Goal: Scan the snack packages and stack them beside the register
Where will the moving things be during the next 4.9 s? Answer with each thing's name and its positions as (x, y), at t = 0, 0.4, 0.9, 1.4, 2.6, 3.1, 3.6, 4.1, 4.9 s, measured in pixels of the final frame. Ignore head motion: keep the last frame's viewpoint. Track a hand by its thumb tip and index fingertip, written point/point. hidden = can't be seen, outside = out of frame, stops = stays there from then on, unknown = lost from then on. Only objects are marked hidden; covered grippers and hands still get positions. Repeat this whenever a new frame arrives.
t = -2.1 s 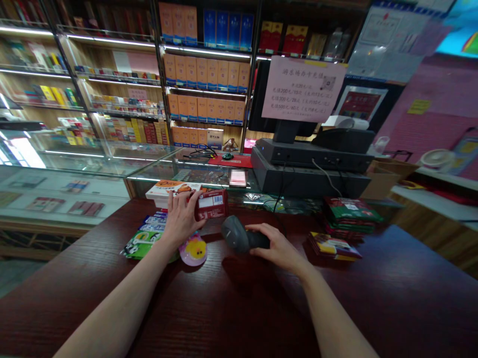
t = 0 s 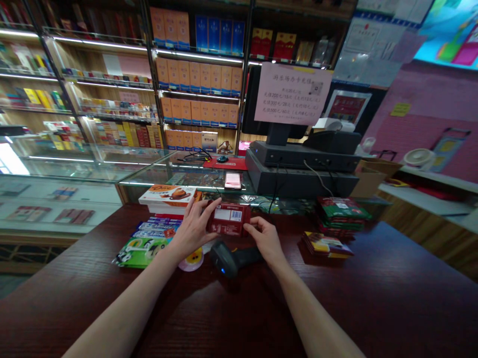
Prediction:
red and teal snack packet: (228, 219) (232, 216) (233, 214) (235, 220) (268, 214) (315, 208) (344, 204) stops
left hand: (218, 230)/(219, 199) (213, 219)/(212, 194) (213, 216)/(212, 214) (211, 219)/(217, 222) (245, 217)/(249, 220) (295, 207)/(298, 212) (324, 204)/(326, 207) stops
right hand: (244, 224)/(245, 227) (249, 222)/(249, 224) (253, 220)/(253, 222) (258, 221)/(255, 220) (284, 238)/(285, 211) (331, 230)/(332, 207) (362, 222)/(359, 202) (365, 217)/(358, 199) (363, 215)/(353, 199)

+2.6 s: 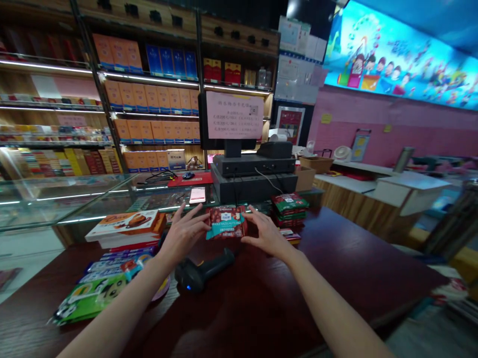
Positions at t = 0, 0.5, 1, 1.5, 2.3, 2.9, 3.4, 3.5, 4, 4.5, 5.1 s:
red and teal snack packet: (226, 222) (265, 207) (288, 199) stops
left hand: (205, 229)/(210, 231) (248, 210)/(252, 213) (273, 202)/(276, 204) (278, 202)/(281, 204) (278, 202)/(281, 204) (272, 205)/(282, 203) (266, 208)/(277, 204) (264, 209)/(274, 204) (251, 213)/(261, 208) (225, 221)/(234, 216) (179, 229)/(188, 222)
right hand: (243, 240)/(241, 216) (280, 223)/(278, 203) (302, 211)/(298, 196) (305, 206)/(299, 193) (304, 205)/(297, 193) (307, 204)/(299, 189) (308, 210)/(301, 193) (309, 211)/(301, 194) (294, 222)/(285, 203) (267, 230)/(257, 212) (222, 238)/(212, 219)

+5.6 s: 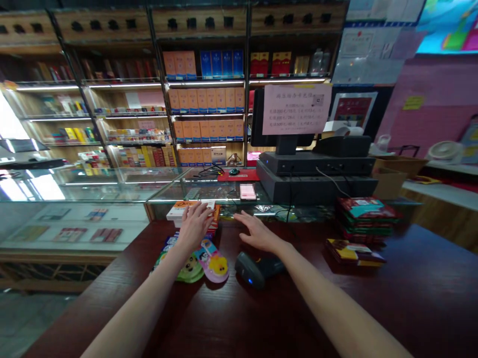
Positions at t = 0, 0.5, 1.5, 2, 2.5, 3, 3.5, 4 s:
white Dove chocolate box: (188, 209) (195, 211) (197, 210) (205, 210) (220, 210) (235, 212) (246, 214) (253, 218)
left hand: (212, 218)/(214, 212) (188, 216)/(190, 210) (179, 215)/(175, 208) (191, 216)/(184, 207) (208, 217)/(199, 207) (225, 219)/(218, 208) (236, 224)/(230, 211) (240, 231)/(236, 215)
right hand: (242, 236)/(231, 217) (222, 231)/(212, 214) (218, 231)/(211, 211) (229, 232)/(222, 211) (247, 233)/(240, 212) (266, 236)/(259, 214) (280, 239)/(272, 216) (289, 240)/(282, 217)

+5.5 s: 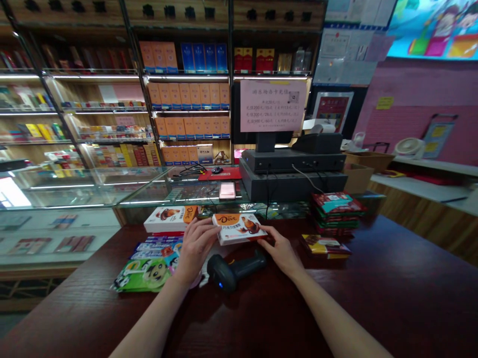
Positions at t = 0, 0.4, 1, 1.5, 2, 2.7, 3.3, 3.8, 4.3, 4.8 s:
black handheld barcode scanner: (232, 271) (232, 271) (232, 271) (233, 272) (233, 272) (240, 254) (241, 253) (237, 268) (231, 275) (219, 283)
white Dove chocolate box: (239, 227) (235, 229) (205, 224) stops
left hand: (214, 237)/(221, 228) (214, 236)/(221, 230) (208, 232)/(211, 226) (202, 232)/(210, 224) (189, 233)/(208, 221) (197, 232)/(208, 222) stops
right hand: (261, 240)/(258, 228) (258, 241)/(254, 228) (257, 243)/(251, 231) (250, 275)/(243, 248) (248, 281)/(234, 254) (250, 266)/(240, 244) (250, 265)/(244, 246) (248, 279)/(238, 256) (244, 286)/(232, 262) (232, 295)/(220, 267)

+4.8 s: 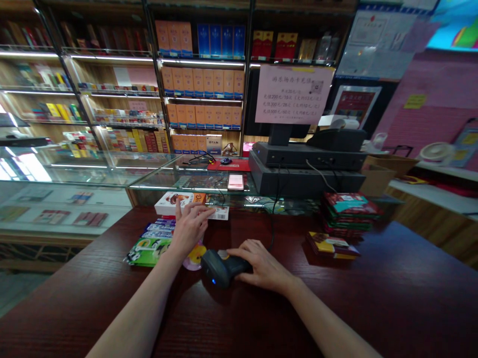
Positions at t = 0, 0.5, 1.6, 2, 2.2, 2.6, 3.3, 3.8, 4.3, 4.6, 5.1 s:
white Dove chocolate box: (213, 212) (213, 212) (224, 210) (235, 214) (237, 218) (236, 216) (240, 206) (243, 203) (252, 200) (267, 200) (285, 202)
left hand: (205, 219)/(216, 210) (206, 219)/(215, 211) (206, 215)/(212, 208) (209, 216)/(216, 211) (212, 217)/(218, 213) (209, 215)/(216, 210) (216, 219)/(214, 203) (220, 216)/(215, 203) (226, 215)/(227, 203) (239, 220)/(243, 200) (261, 220)/(261, 200)
right hand: (236, 280)/(226, 253) (232, 283)/(221, 253) (252, 234)/(249, 221) (263, 223)/(262, 212) (266, 221)/(262, 214) (263, 224)/(261, 215) (265, 223)/(265, 212) (267, 224)/(266, 210) (278, 222)/(276, 209) (292, 221)/(291, 208) (306, 225)/(310, 212)

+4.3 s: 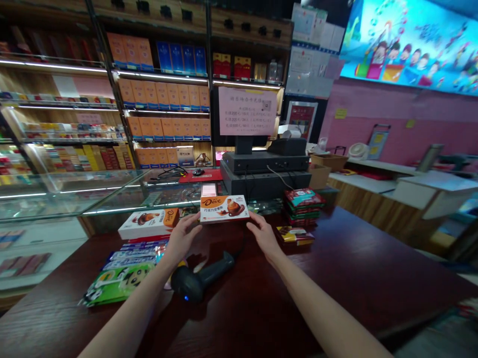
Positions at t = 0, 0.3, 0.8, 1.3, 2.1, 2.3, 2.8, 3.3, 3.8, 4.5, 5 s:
white Dove chocolate box: (224, 208) (238, 205) (254, 205) (263, 209) (263, 217) (263, 219) (263, 219) stops
left hand: (200, 226)/(201, 214) (213, 229)/(216, 209) (234, 225)/(233, 207) (245, 229)/(244, 212) (250, 230)/(249, 221) (250, 231)/(249, 218) (252, 230)/(252, 219) (255, 233)/(255, 225) (256, 236)/(257, 227) (254, 236)/(255, 226) (248, 233)/(251, 222)
right hand: (249, 224)/(246, 212) (260, 221)/(259, 209) (272, 222)/(275, 210) (277, 222)/(279, 214) (277, 214)/(282, 219) (275, 215)/(281, 221) (276, 215)/(278, 219) (266, 227)/(267, 227) (264, 229)/(265, 225) stops

